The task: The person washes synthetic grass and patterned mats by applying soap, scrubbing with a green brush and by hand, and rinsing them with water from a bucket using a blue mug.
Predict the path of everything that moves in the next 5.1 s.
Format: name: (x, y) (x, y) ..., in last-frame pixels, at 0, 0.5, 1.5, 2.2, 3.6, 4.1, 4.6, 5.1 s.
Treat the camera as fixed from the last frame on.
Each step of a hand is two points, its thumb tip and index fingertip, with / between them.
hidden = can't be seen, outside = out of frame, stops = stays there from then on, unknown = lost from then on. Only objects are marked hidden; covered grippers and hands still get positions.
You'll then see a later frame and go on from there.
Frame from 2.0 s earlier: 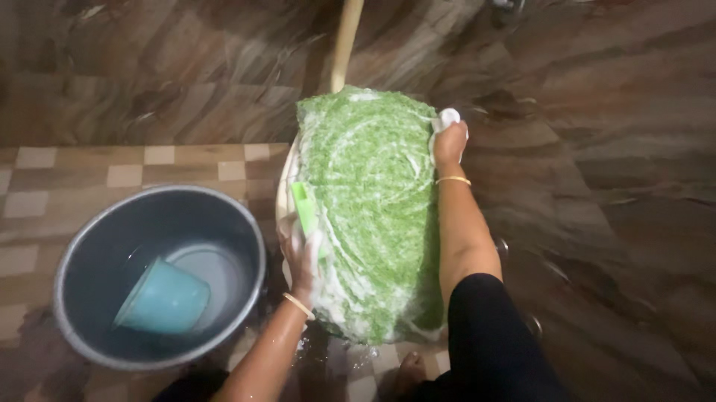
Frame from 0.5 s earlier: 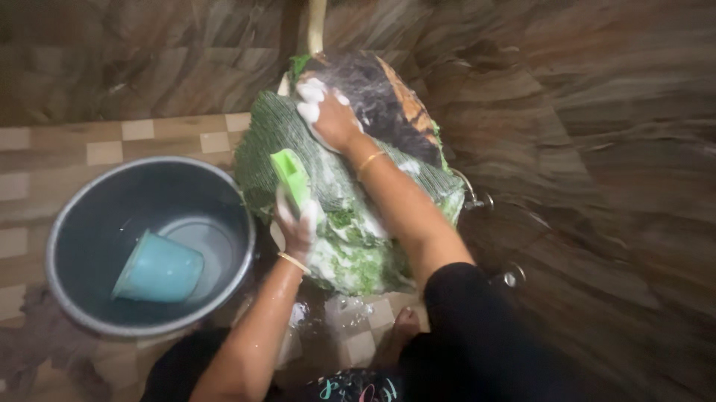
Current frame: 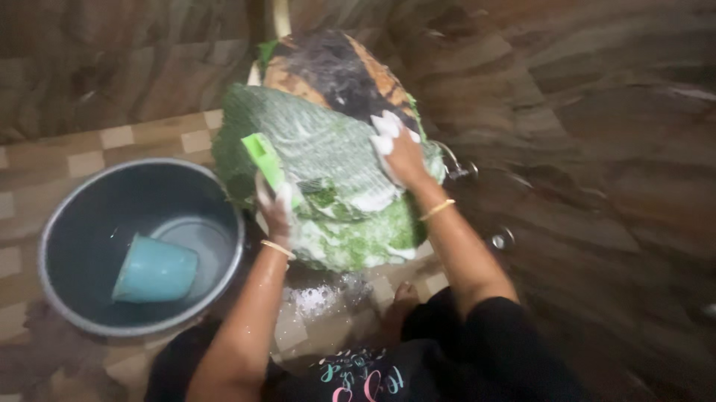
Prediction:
green scrub brush: (265, 163) (265, 158) (264, 159) (267, 162) (276, 162) (276, 164) (314, 164) (349, 163)
soapy green grass mat with grey backing: (330, 184) (323, 180) (330, 178) (337, 181) (323, 181) (334, 190) (349, 147) (348, 157)
left hand: (283, 183)/(268, 164) (280, 184)/(273, 163) (281, 184)/(267, 159) (284, 185)/(272, 162) (291, 186)/(281, 164) (289, 188)/(284, 170) unknown
right hand: (373, 143)/(371, 123) (388, 140)/(414, 120) (423, 166)/(423, 169) (354, 204)/(355, 176) (299, 86)/(321, 61) (350, 170)/(361, 136) (414, 160)/(427, 137) (395, 174)/(408, 151)

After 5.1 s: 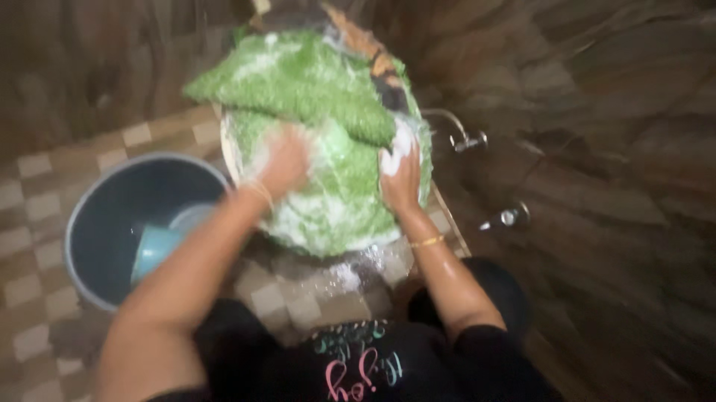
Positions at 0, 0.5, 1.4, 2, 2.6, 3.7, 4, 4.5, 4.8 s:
green scrub brush: (330, 145) (293, 145) (400, 145) (417, 204) (310, 263) (348, 70) (348, 113) (337, 146) (322, 25)
soapy green grass mat with grey backing: (324, 140) (324, 141) (326, 146) (344, 179) (276, 271) (320, 288) stops
left hand: (315, 177)/(326, 130) (287, 172)/(287, 141) (352, 128)/(339, 75) (339, 154)/(324, 137) (240, 268)/(242, 263) (331, 173)/(264, 133) (338, 174)/(262, 127) (340, 190)/(272, 138) (346, 210)/(287, 150)
right hand: (382, 152)/(394, 124) (385, 152)/(399, 127) (408, 158)/(413, 140) (423, 177)/(420, 178) (303, 290)/(300, 262) (339, 95)/(352, 67) (344, 110)/(343, 70) (339, 158)/(341, 116) (316, 45)/(321, 7)

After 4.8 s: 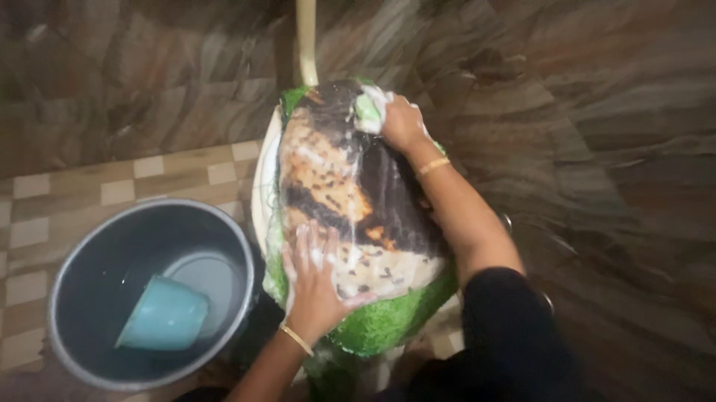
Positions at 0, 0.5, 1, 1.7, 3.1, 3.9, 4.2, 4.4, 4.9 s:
green scrub brush: (369, 109) (351, 190) (288, 187) (303, 164) (363, 219) (389, 226) (402, 124) (384, 198) (427, 182)
brown and black patterned oval mat: (360, 192) (360, 192) (360, 192) (360, 192) (360, 192) (360, 192) (360, 192) (348, 172) (334, 145)
left hand: (374, 295)/(325, 226) (380, 289)/(344, 235) (339, 257)/(355, 237) (343, 256)/(353, 242) (333, 260)/(344, 238) (328, 261)/(338, 243) (334, 267)/(339, 249) (334, 266)/(333, 244) (300, 217)/(300, 222)
right hand: (361, 126)/(371, 93) (355, 197)/(356, 162) (304, 193)/(302, 161) (307, 183)/(309, 149) (362, 226)/(358, 184) (389, 244)/(393, 204) (388, 139)/(405, 108) (377, 216)/(387, 175) (404, 199)/(433, 178)

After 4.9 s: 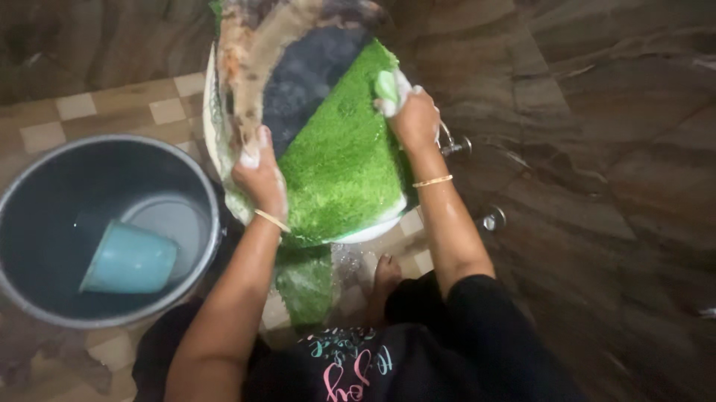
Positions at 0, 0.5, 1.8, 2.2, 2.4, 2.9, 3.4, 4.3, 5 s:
green scrub brush: (388, 89) (364, 92) (345, 86) (345, 88) (341, 75) (332, 84) (324, 82) (319, 140) (364, 44)
blue plastic mug: (130, 259) (130, 259) (169, 208) (176, 233) (135, 173) hidden hidden (147, 219) (147, 219)
left hand: (267, 135)/(268, 142) (254, 134)/(252, 126) (138, 211)/(133, 210) (152, 212)/(146, 213) (91, 178)/(88, 172) unknown
right hand: (368, 108)/(394, 85) (344, 114)/(368, 86) (344, 106)/(356, 60) (341, 106)/(361, 74) (340, 96)/(355, 63) (322, 106)/(335, 55) (315, 101)/(330, 54) (331, 152)/(332, 122) (358, 70)/(363, 32)

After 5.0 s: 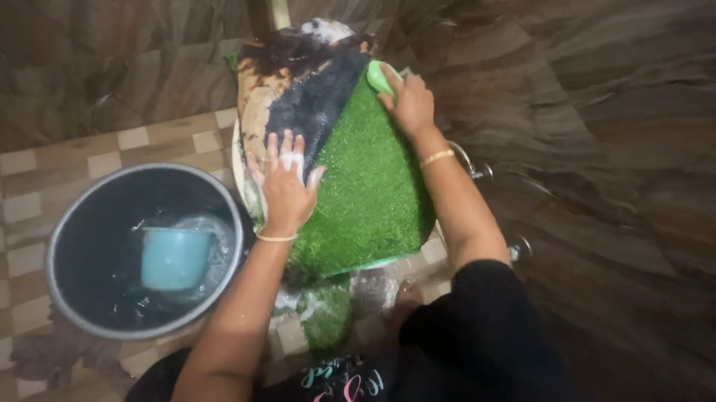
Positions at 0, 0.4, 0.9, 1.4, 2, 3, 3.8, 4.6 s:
green scrub brush: (383, 79) (346, 168) (348, 199) (347, 163) (338, 172) (338, 241) (390, 108) (342, 196)
left hand: (320, 167)/(299, 137) (319, 167)/(297, 136) (312, 167)/(297, 134) (311, 169)/(294, 137) (300, 167)/(292, 139) (300, 171)/(290, 145) (296, 172)/(291, 148) (293, 175)/(295, 148)
right hand: (377, 103)/(382, 68) (352, 182)/(353, 148) (351, 214)/(346, 170) (352, 190)/(353, 145) (345, 204)/(345, 165) (351, 254)/(353, 212) (377, 129)/(397, 89) (349, 214)/(347, 168)

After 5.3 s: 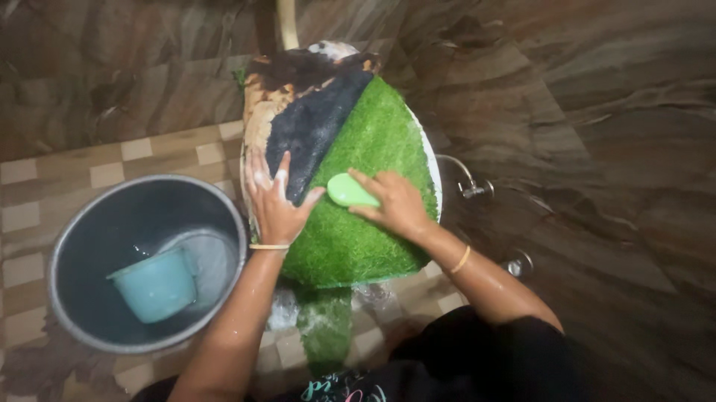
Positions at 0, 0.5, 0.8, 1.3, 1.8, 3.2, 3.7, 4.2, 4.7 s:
green scrub brush: (352, 191) (312, 205) (361, 77) (374, 52) (310, 174) (336, 193) (356, 216) (445, 174) (467, 190)
brown and black patterned oval mat: (302, 115) (297, 86) (298, 88) (297, 90) (296, 92) (281, 96) (283, 97) (265, 90) (281, 106)
left hand: (316, 188)/(288, 153) (269, 134)/(259, 133) (267, 136)/(260, 139) (265, 136)/(270, 138) (264, 135)/(268, 136) (275, 130)/(261, 123) (258, 134)/(243, 150) (247, 137)/(237, 134) (254, 130)/(246, 119)
right hand: (356, 204)/(358, 161) (326, 212)/(311, 168) (351, 96)/(362, 59) (366, 71)/(374, 42) (322, 176)/(311, 151) (340, 218)/(345, 181) (367, 231)/(381, 195) (466, 169)/(436, 168) (473, 207)/(489, 193)

